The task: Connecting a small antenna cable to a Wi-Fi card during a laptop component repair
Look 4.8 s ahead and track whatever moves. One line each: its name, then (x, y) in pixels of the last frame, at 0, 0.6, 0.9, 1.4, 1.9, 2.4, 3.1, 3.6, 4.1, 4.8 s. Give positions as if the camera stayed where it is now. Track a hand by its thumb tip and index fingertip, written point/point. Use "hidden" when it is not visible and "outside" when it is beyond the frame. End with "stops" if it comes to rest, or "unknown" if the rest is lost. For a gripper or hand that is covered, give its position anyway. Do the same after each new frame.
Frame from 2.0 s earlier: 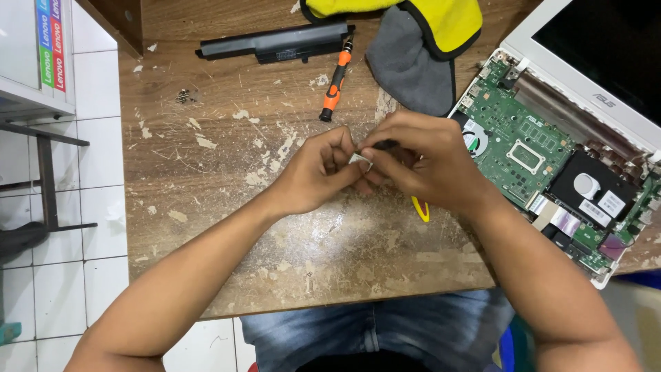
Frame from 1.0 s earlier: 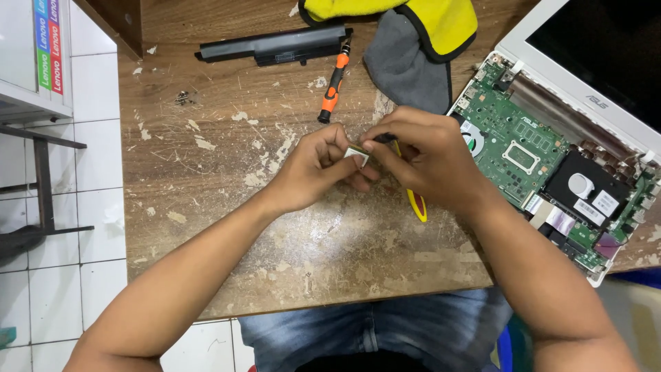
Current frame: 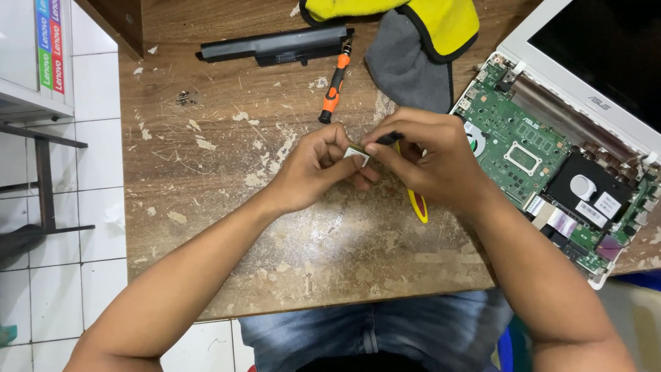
small green Wi-Fi card with white label: (356, 155) (358, 151) (358, 151) (358, 150) (361, 156) (359, 157) (362, 162) (363, 167) (366, 170) (362, 166)
left hand: (363, 159)/(362, 160) (361, 158)/(363, 154) (362, 157)/(364, 150) (362, 157)/(364, 152) (363, 161)/(365, 156) (367, 163)/(364, 159) (370, 172)/(364, 168) stops
right hand: (366, 145)/(360, 143) (368, 144)/(362, 140) (370, 142)/(361, 137) (368, 143)/(359, 138) (374, 132)/(365, 128) (366, 147)/(361, 144) (365, 147)/(361, 142) (359, 150)/(356, 148) (370, 140)/(367, 136) (364, 153)/(360, 151)

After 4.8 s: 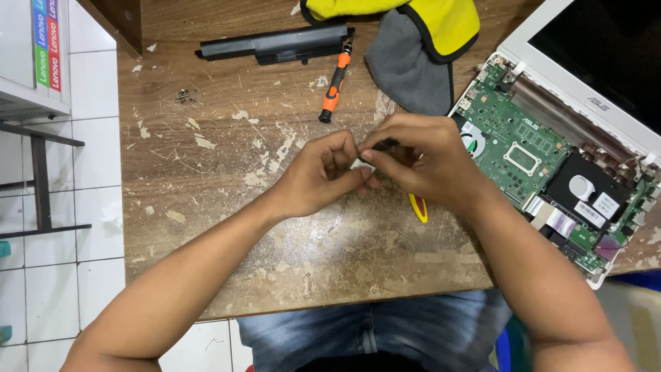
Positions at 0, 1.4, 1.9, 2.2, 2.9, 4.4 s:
small green Wi-Fi card with white label: (362, 165) (363, 155) (359, 160) (358, 157) (361, 150) (355, 145)
short black stick tool: (383, 145) (390, 135) (388, 137) (388, 134) (394, 133) (387, 132)
left hand: (375, 173)/(364, 172) (368, 165)/(365, 158) (372, 171)/(365, 159) (364, 167)/(362, 148) (362, 158)/(368, 142) (362, 148)/(364, 131)
right hand: (364, 153)/(360, 151) (371, 138)/(368, 136) (369, 145)/(365, 146) (371, 143)/(366, 142) (374, 143)/(369, 140) (365, 134)/(365, 133)

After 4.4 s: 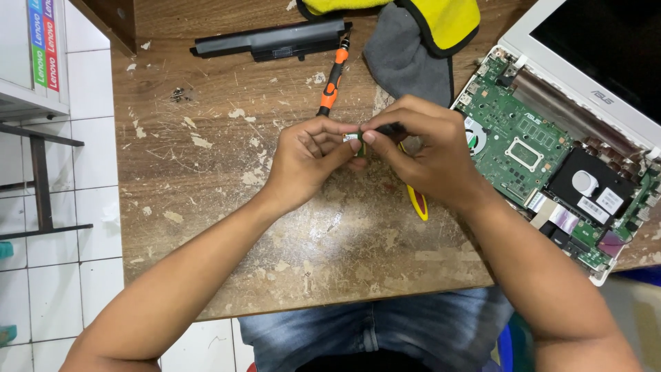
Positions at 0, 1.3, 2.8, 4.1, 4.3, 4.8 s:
short black stick tool: (386, 129) (376, 139) (378, 141) (374, 145) stops
right hand: (364, 131)/(364, 129) (357, 136)/(355, 133) (360, 139)/(357, 134) (357, 142)/(356, 137) stops

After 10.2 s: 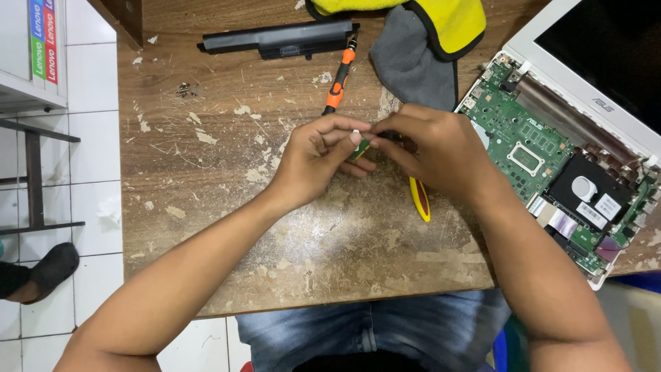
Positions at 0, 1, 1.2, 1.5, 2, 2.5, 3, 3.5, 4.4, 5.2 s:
yellow and grey microfiber cloth: (421, 42) (424, 43) (417, 46) (405, 52) (403, 56) (404, 62) (407, 62) (409, 63) stops
left hand: (358, 137)/(370, 126) (360, 143)/(359, 124) (365, 145)/(360, 143) (363, 147)/(360, 141) (365, 148)/(363, 146) (366, 145)/(366, 140) (367, 147)/(367, 144) (367, 150)/(367, 144) (363, 150)/(370, 147) (360, 148)/(367, 142)
right hand: (374, 144)/(373, 134) (424, 119)/(422, 113) (402, 135)/(393, 132) (389, 141)/(378, 136) (389, 143)/(385, 140) (377, 139)/(377, 135) (381, 140)/(378, 136) (378, 135)/(376, 132) (375, 141)/(373, 136) (376, 145)/(370, 141)

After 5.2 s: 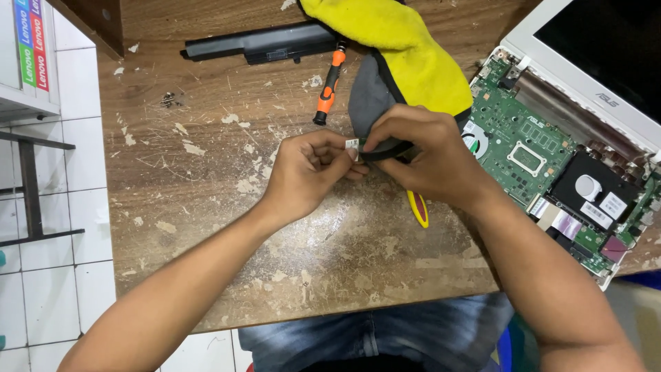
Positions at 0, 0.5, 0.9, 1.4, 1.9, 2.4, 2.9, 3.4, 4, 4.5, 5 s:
left hand: (353, 155)/(360, 149) (351, 150)/(359, 143) (351, 151)/(359, 142) (353, 154)/(359, 147) (348, 152)/(354, 145) (355, 156)/(364, 146) (354, 153)/(363, 145) (353, 155)/(361, 146) (349, 151)/(360, 142) (350, 149)/(354, 136) (354, 147)/(351, 141)
right hand: (369, 153)/(363, 149) (369, 155)/(358, 153) (366, 157)/(357, 154) (369, 152)/(362, 147) (374, 149)/(366, 144) (366, 152)/(361, 146) (371, 147)/(365, 141) (375, 140)/(371, 132) (373, 154)/(368, 142) (366, 158)/(361, 145) (364, 157)/(359, 144)

